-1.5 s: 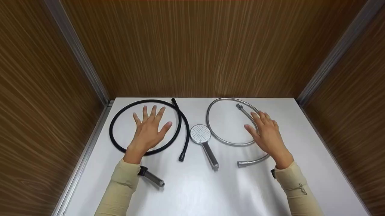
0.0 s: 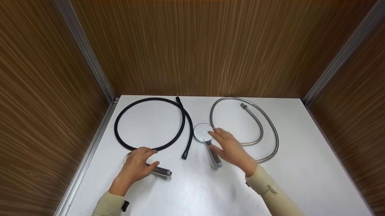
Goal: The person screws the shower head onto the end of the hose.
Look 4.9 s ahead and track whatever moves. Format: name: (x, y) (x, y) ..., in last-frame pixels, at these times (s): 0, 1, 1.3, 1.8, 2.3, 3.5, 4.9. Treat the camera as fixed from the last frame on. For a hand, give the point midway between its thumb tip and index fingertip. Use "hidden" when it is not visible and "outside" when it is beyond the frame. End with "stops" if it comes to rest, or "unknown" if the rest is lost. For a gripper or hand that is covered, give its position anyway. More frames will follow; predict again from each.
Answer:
chrome shower head: (129, 158) (129, 158) (129, 158) (136, 162) stops
left hand: (161, 155) (166, 164) (167, 166) (167, 167) (168, 168) (173, 167) (169, 157)
right hand: (212, 137) (193, 148) (190, 150) (188, 154) (188, 155) (187, 154) (177, 152)

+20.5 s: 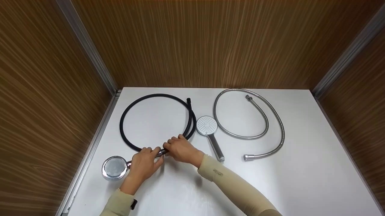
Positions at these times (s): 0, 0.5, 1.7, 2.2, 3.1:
chrome shower head: (123, 166) (127, 171) (130, 174) (130, 176) (131, 178)
left hand: (164, 153) (166, 155) (168, 157) (167, 156) (180, 148)
right hand: (170, 150) (171, 152) (177, 151) (183, 145) (206, 139)

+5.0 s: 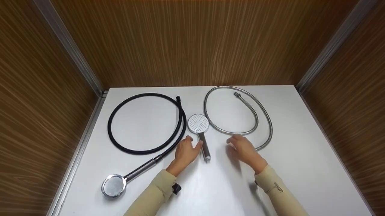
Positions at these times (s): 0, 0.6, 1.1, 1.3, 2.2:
left hand: (201, 140) (201, 139) (204, 140) (205, 141) (210, 144)
right hand: (232, 143) (235, 147) (238, 151) stops

